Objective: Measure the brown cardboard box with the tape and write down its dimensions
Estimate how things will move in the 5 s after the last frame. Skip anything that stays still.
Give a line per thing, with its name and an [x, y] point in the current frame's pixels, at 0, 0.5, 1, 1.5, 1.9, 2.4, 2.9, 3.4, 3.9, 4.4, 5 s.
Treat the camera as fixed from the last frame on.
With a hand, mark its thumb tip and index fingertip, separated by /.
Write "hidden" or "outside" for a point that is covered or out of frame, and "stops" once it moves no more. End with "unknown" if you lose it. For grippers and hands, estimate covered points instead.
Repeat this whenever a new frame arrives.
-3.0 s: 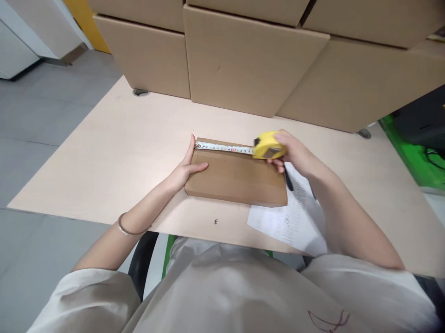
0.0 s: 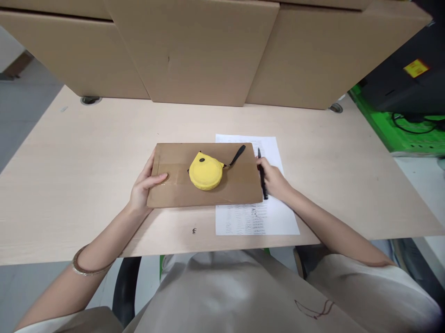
black pen: [262, 175] [305, 157] [300, 156] [299, 157] [299, 156] [300, 156] [300, 156] [301, 156] [303, 156] hidden hidden
printed white paper sheet: [256, 203] [266, 188] stops
right hand: [251, 169]/[256, 170] [269, 154]/[274, 161] [259, 166]/[275, 167] [259, 167]/[275, 167] stops

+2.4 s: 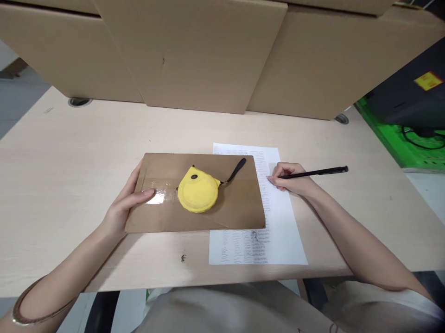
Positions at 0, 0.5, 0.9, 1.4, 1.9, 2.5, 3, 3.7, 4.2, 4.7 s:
small brown cardboard box: [197, 191] [199, 191] [202, 191] [206, 191] [205, 191] [200, 191] [209, 186] [143, 232] [204, 216] [215, 195]
yellow tape measure: [198, 191] [198, 191] [198, 191] [198, 191] [198, 191] [199, 193] [267, 171] [260, 122] [235, 94] [242, 99]
black pen: [309, 173] [309, 174] [310, 174] [312, 173] hidden hidden [269, 190] stops
left hand: [156, 185]/[151, 158] [157, 185]/[151, 156] [159, 186]/[153, 157] [158, 188]/[154, 156] [159, 190]/[155, 154] [158, 191]/[158, 153] [154, 177]/[154, 162] [6, 321]/outside [152, 235]/[157, 165] [200, 152]/[197, 102]

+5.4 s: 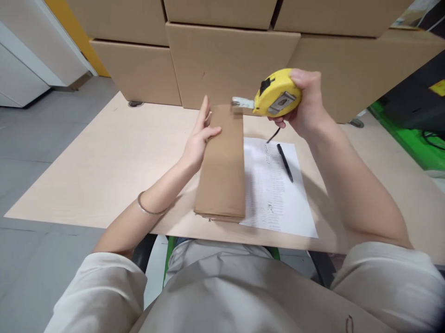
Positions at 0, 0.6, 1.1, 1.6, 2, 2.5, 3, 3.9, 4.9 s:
small brown cardboard box: [222, 165] [210, 166] [229, 179] [229, 183] [229, 185] [230, 181] [231, 181] [230, 159] [228, 176]
yellow tape measure: [278, 94] [302, 108] [243, 125] [207, 126] [218, 131] [269, 135] [247, 125] [302, 114] [181, 137]
left hand: [218, 132]/[206, 95] [195, 139]/[202, 128] [212, 158]/[207, 145] [212, 151]/[197, 123] [208, 151]/[193, 128] [206, 153]/[198, 130] [209, 148]/[188, 127] [176, 141]/[188, 142] [196, 164]/[179, 132]
right hand: [283, 76]/[269, 92] [305, 86]/[289, 104] [233, 107]/[240, 123] [191, 112]/[209, 127] [204, 120]/[218, 130] [267, 123]/[267, 136] [246, 112]/[250, 125] [305, 87]/[288, 111] [158, 127]/[184, 137]

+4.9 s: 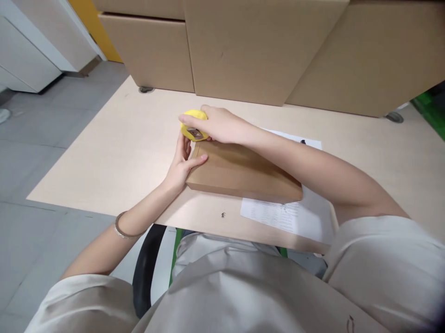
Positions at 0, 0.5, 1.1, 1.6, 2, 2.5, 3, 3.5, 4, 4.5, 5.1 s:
yellow tape measure: [195, 126] [301, 130] [318, 140] [318, 142] [291, 137] [247, 129] [263, 155] stops
black pen: [304, 143] [304, 143] [304, 143] [304, 143] [304, 143] [304, 143] [307, 152] [308, 157] [362, 143] [358, 160] [354, 160]
left hand: [210, 156]/[192, 120] [206, 159]/[194, 121] [206, 158]/[195, 122] [206, 157]/[195, 122] [208, 157]/[190, 120] [208, 154]/[196, 129] [211, 154]/[207, 136] [210, 154]/[207, 138] stops
right hand: [172, 113]/[200, 125] [298, 117]/[299, 131] [316, 128]/[309, 137] [317, 133]/[310, 141] unknown

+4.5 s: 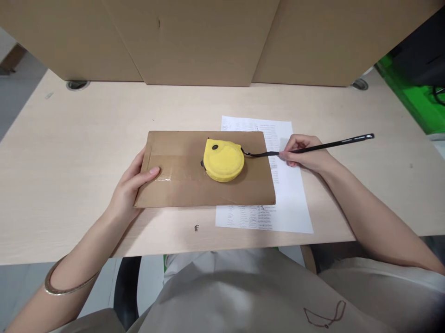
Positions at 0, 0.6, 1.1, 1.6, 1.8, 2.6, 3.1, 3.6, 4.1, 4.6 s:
black pen: [327, 145] [324, 145] [326, 145] [329, 145] [328, 145] [331, 143] [333, 142] [323, 131] hidden hidden
right hand: [270, 157]/[290, 154] [270, 158]/[290, 156] [270, 157]/[292, 156] [271, 156]/[293, 155] [271, 156]/[293, 155] [277, 157]/[294, 155] [279, 157]/[295, 155] [277, 150]/[302, 154] [272, 161]/[283, 172] [211, 175]/[223, 153]

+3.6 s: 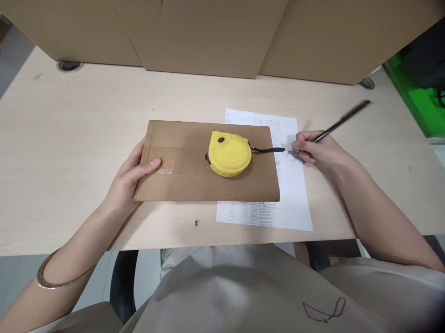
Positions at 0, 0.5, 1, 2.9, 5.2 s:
small brown cardboard box: [208, 161] [209, 161] [207, 163] [219, 166] [213, 171]
yellow tape measure: [229, 154] [229, 154] [227, 152] [195, 44] [176, 95]
black pen: [331, 128] hidden hidden [276, 176] [276, 176]
left hand: [163, 156]/[160, 135] [165, 157]/[162, 133] [164, 158]/[164, 133] [212, 105]/[196, 27] [191, 129]/[167, 98]
right hand: [281, 146]/[307, 152] [275, 157]/[286, 169] [214, 169]/[228, 146] outside/[195, 48] [143, 58]/[180, 97]

